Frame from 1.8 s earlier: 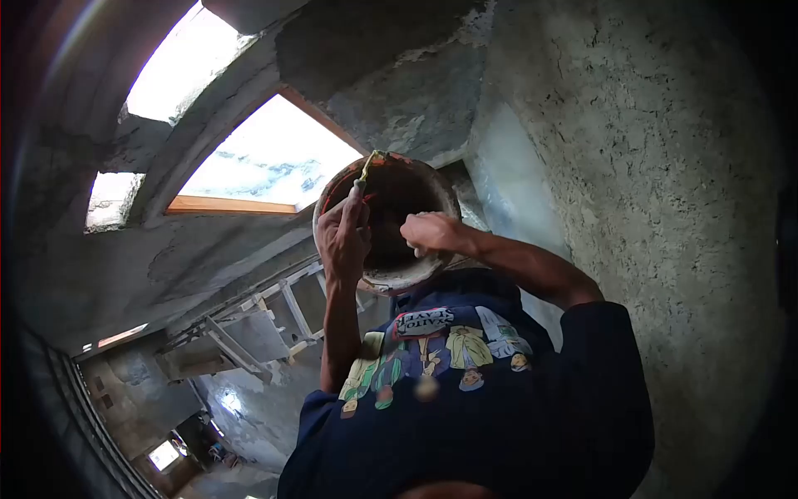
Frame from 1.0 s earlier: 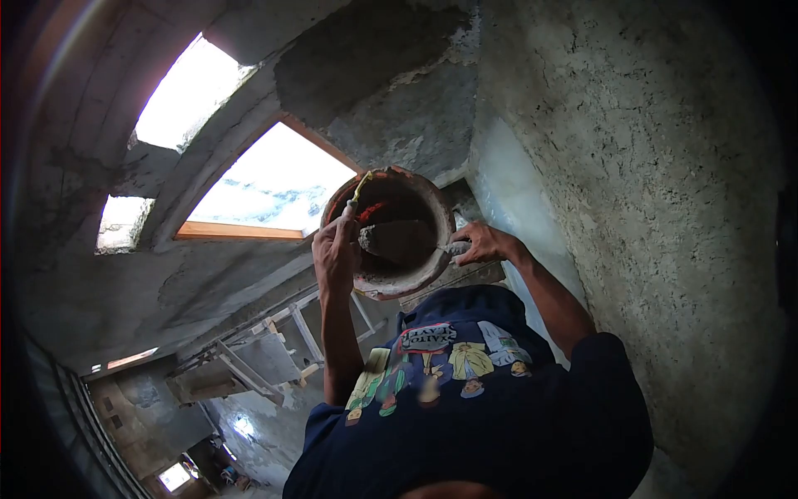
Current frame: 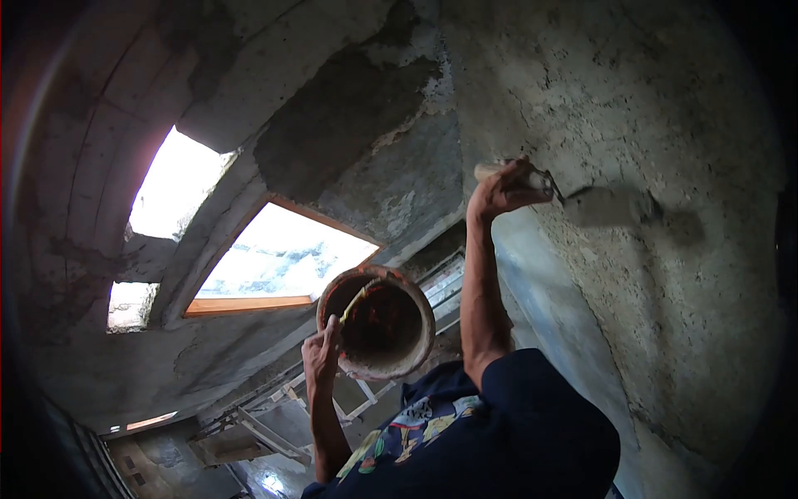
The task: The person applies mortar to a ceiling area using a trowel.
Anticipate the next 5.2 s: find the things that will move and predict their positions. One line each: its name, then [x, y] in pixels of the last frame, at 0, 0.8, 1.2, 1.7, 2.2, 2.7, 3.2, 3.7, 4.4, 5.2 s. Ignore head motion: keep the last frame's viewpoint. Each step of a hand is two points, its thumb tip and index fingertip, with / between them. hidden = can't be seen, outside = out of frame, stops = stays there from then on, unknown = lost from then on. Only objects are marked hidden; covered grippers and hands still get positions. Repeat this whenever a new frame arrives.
orange mortar bucket: [377, 322] [357, 320] [375, 299] [386, 291] [390, 305] [384, 315] [381, 310] [386, 319] [386, 323] [367, 312]
pointed trowel with wooden handle: [571, 201] [425, 139] [446, 189] [421, 272] [414, 313] [413, 324] [412, 309] [422, 309] [444, 298] [516, 188]
left hand: [330, 319]/[334, 351] [311, 331]/[324, 359] [332, 310]/[342, 335] [351, 285]/[364, 309] [357, 291]/[368, 319] [350, 297]/[363, 323] [321, 298]/[344, 319] [340, 298]/[353, 327] [342, 301]/[353, 330] [350, 333]/[335, 342]
right hand: [516, 158]/[547, 175] [407, 157]/[415, 152] [448, 222]/[451, 210] [452, 286]/[446, 278] [429, 326]/[427, 323] [432, 329]/[437, 324] [450, 316]/[445, 309] [454, 320]/[454, 317] [470, 320]/[465, 323] [471, 155]/[497, 171]

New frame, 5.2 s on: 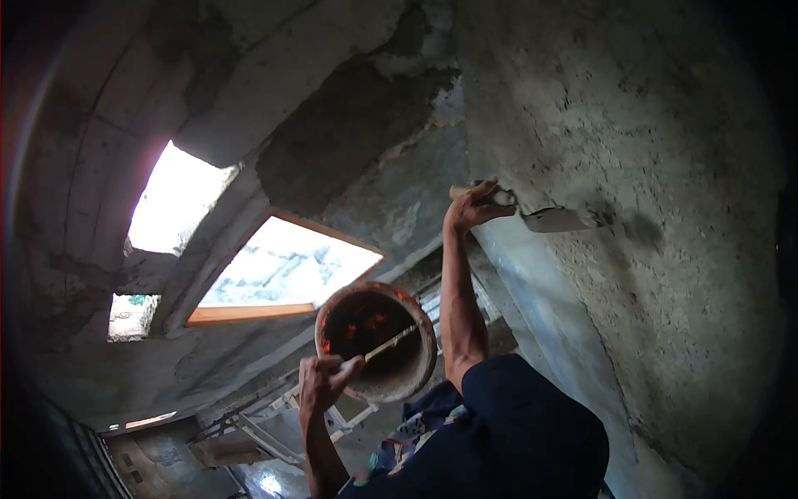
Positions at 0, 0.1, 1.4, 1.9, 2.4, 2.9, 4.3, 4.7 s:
orange mortar bucket: [375, 342] [373, 343] [383, 325] [386, 327] [393, 320] [392, 326] [389, 341] [389, 359]
pointed trowel with wooden handle: [530, 215] [506, 200] [412, 118] [416, 120] [415, 134] [407, 120] [456, 253] [424, 323]
left hand: [358, 363]/[342, 370] [355, 368]/[339, 371] [362, 349]/[355, 363] [367, 347]/[358, 364] [372, 343]/[365, 360] [373, 343]/[365, 361] [367, 335]/[375, 360] [363, 341]/[377, 362]
right hand: [485, 179]/[512, 196] [463, 171]/[492, 191] [411, 119]/[398, 123] [418, 118]/[403, 127] [413, 135]/[402, 146] [400, 118]/[390, 130] [473, 283]/[480, 256] [445, 334]/[444, 328]

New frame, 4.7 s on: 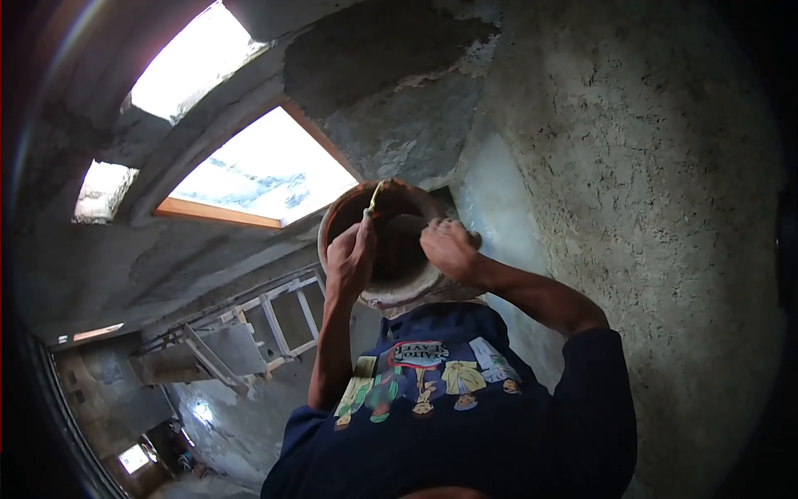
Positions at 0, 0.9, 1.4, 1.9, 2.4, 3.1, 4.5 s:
orange mortar bucket: [387, 245] [378, 246] [378, 226] [411, 230] [398, 244] [398, 248] [354, 219]
pointed trowel with wooden handle: [418, 230] [405, 253] [410, 254] [446, 236] [447, 237] [449, 244] [448, 73]
left hand: [365, 218]/[371, 248] [434, 259]/[426, 279] [384, 223]/[393, 248] [380, 196]/[384, 230] [379, 209]/[381, 242] [380, 215]/[380, 249] [324, 231]/[300, 257]
right hand: [436, 244]/[435, 239] [398, 278]/[399, 272] [405, 270]/[409, 257] [468, 275]/[476, 260] [463, 275]/[473, 267] [464, 279]/[470, 266] [411, 63]/[428, 71]

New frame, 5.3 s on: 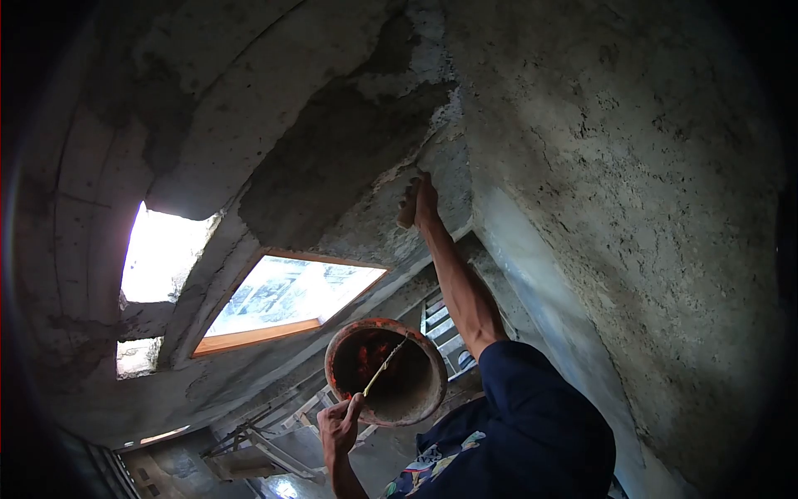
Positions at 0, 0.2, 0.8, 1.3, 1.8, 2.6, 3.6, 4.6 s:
orange mortar bucket: [387, 373] [387, 372] [401, 389] [399, 421] [388, 426] [366, 439] [375, 414] [384, 421]
pointed trowel with wooden handle: [421, 168] [414, 185] [481, 371] [430, 365] [413, 366] [380, 384] [419, 385] [441, 377]
left hand: [358, 394]/[346, 419] [361, 392]/[350, 416] [370, 389]/[377, 410] [369, 406]/[382, 422] [376, 412]/[385, 434] [315, 419]/[326, 445] [331, 398]/[345, 412] [356, 400]/[367, 423]
right hand: [420, 172]/[410, 179] [413, 192]/[413, 200] [526, 399]/[525, 364] [449, 375]/[448, 359] [422, 375]/[424, 370] [402, 396]/[397, 388] [468, 404]/[457, 378] [482, 399]/[477, 369]

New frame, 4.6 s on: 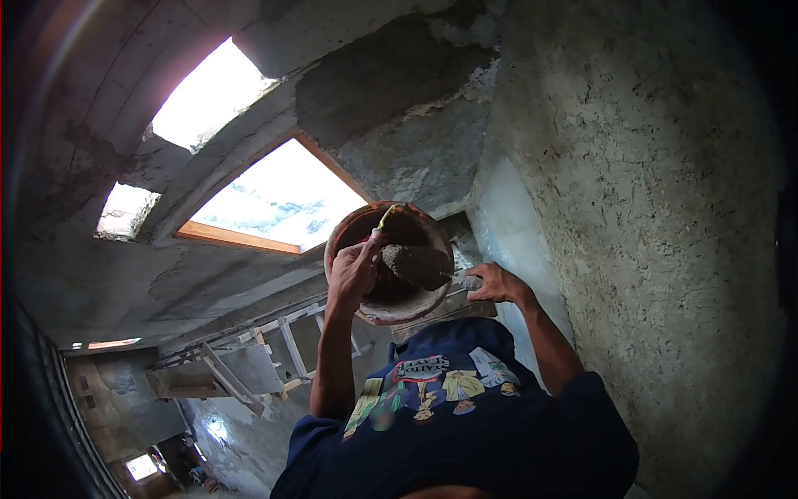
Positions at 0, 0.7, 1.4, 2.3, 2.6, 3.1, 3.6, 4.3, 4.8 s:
orange mortar bucket: [389, 262] [389, 257] [368, 258] [369, 257] [384, 248] [394, 259] [389, 260] [401, 249] [402, 252]
pointed trowel with wooden handle: [433, 271] [448, 249] [519, 145] [453, 142] [472, 216] [417, 247] [411, 275] [415, 267] [414, 252]
left hand: [371, 231]/[371, 263] [368, 225]/[365, 259] [339, 250]/[334, 283] [338, 256]/[340, 285] [360, 244]/[360, 272] [375, 236]/[382, 265] [369, 228]/[373, 261] [377, 221]/[375, 252] [375, 218]/[369, 248]
right hand: [467, 299]/[466, 273] [472, 279]/[467, 277] [487, 109]/[496, 122] [437, 158]/[441, 161] [496, 263]/[497, 236] [436, 260]/[432, 247] [428, 279]/[429, 278] [426, 274]/[427, 274] [428, 257]/[431, 256]

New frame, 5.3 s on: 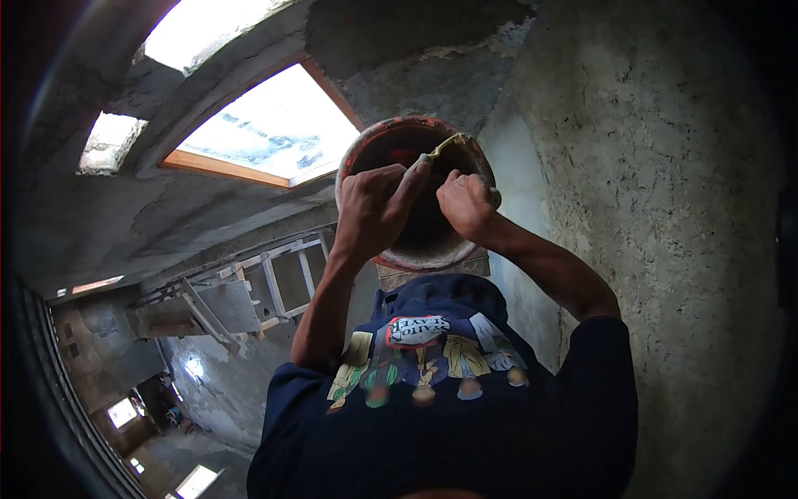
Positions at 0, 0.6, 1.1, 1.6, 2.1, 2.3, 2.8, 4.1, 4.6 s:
orange mortar bucket: [415, 192] [395, 195] [374, 175] [395, 184] [379, 196] [371, 192] [359, 184] [386, 191] [372, 207]
pointed trowel with wooden handle: [439, 190] [428, 232] [389, 211] [474, 170] [551, 96] [562, 100] [464, 44] [427, 182] [412, 212]
left hand: [421, 166]/[405, 195] [439, 181]/[423, 206] [361, 157]/[373, 183] [358, 148]/[362, 180] [330, 166]/[329, 200] [324, 171]/[323, 203] [308, 176]/[308, 209] [381, 162]/[372, 193] [376, 159]/[368, 189]
right hand: [454, 197]/[459, 195] [405, 237]/[408, 223] [406, 237]/[411, 227] [470, 214]/[464, 207] [522, 92]/[512, 91] [534, 62]/[538, 72] [457, 33]/[473, 37] [447, 204]/[448, 202] [425, 224]/[432, 224]

